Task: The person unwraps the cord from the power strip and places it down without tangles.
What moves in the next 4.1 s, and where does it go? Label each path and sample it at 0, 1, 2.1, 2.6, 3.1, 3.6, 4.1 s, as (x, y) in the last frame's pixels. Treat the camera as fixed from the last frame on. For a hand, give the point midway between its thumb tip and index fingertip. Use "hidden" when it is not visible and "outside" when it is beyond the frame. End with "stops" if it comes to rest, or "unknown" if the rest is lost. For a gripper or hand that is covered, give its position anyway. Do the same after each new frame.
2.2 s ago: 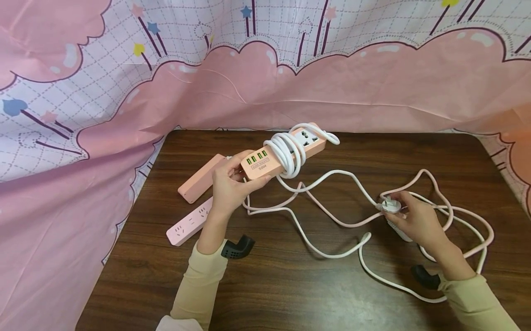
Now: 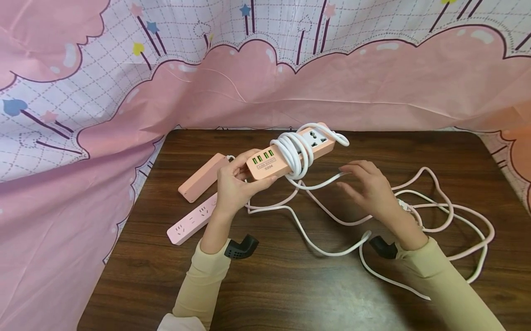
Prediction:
peach USB power strip with white cord: (290, 154) (288, 154) (273, 144) (277, 147) (289, 152) (292, 155) (288, 157)
left hand: (272, 165) (268, 167) (254, 158) (256, 162) (265, 165) stops
right hand: (342, 177) (380, 156) (387, 215) (384, 215) (346, 164) (341, 164) (370, 158)

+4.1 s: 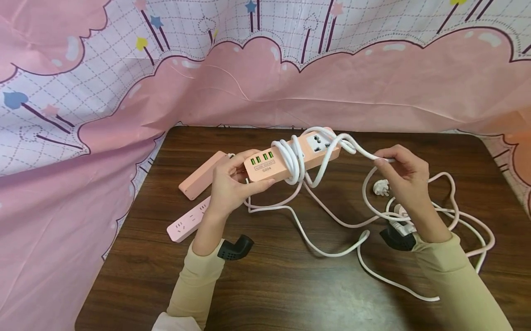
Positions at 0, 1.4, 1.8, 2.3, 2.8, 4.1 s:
peach USB power strip with white cord: (292, 156) (273, 147) (265, 144) (266, 144) (268, 145) (277, 148)
left hand: (270, 168) (252, 161) (245, 158) (246, 158) (249, 158) (256, 161)
right hand: (375, 159) (430, 158) (432, 178) (421, 202) (415, 215) (374, 189)

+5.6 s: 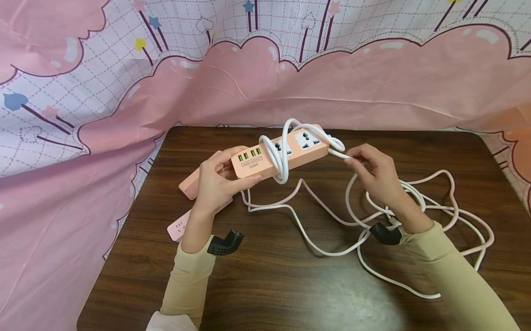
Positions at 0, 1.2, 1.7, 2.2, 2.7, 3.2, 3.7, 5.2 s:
peach USB power strip with white cord: (280, 154) (276, 150) (281, 156) (284, 159) (281, 156) (271, 149) (261, 142) (261, 139)
left hand: (258, 164) (256, 162) (259, 167) (260, 169) (258, 166) (251, 160) (242, 156) (240, 153)
right hand: (348, 161) (346, 186) (361, 152) (393, 135) (419, 157) (441, 185) (453, 199) (440, 230)

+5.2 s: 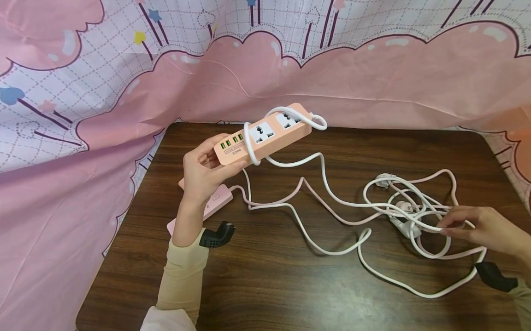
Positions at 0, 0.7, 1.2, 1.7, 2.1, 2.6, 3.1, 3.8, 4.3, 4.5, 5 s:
peach USB power strip with white cord: (263, 137) (267, 139) (270, 139) (270, 139) (275, 143) (277, 144) (278, 146) (286, 156) (289, 162) (287, 158) (270, 140)
left hand: (242, 151) (246, 151) (249, 152) (249, 153) (253, 156) (254, 156) (256, 157) (258, 166) (261, 169) (261, 165) (248, 154)
right hand: (442, 231) (434, 241) (423, 229) (395, 206) (364, 190) (338, 172) (321, 171) (358, 132) (381, 143) (388, 150) (365, 190)

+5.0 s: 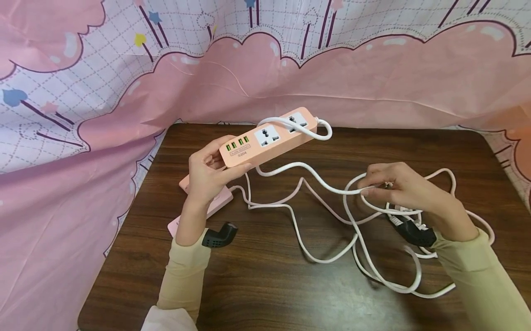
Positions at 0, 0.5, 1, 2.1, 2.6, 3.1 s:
peach USB power strip with white cord: (269, 140) (264, 154) (230, 156) (172, 156) (175, 164) (178, 173)
plain peach power strip: (185, 184) (185, 184) (185, 184) (185, 184) (185, 184) (214, 176)
left hand: (247, 153) (239, 165) (213, 167) (168, 168) (171, 176) (172, 186)
right hand: (364, 189) (419, 132) (474, 138) (397, 170) (373, 180) (365, 183)

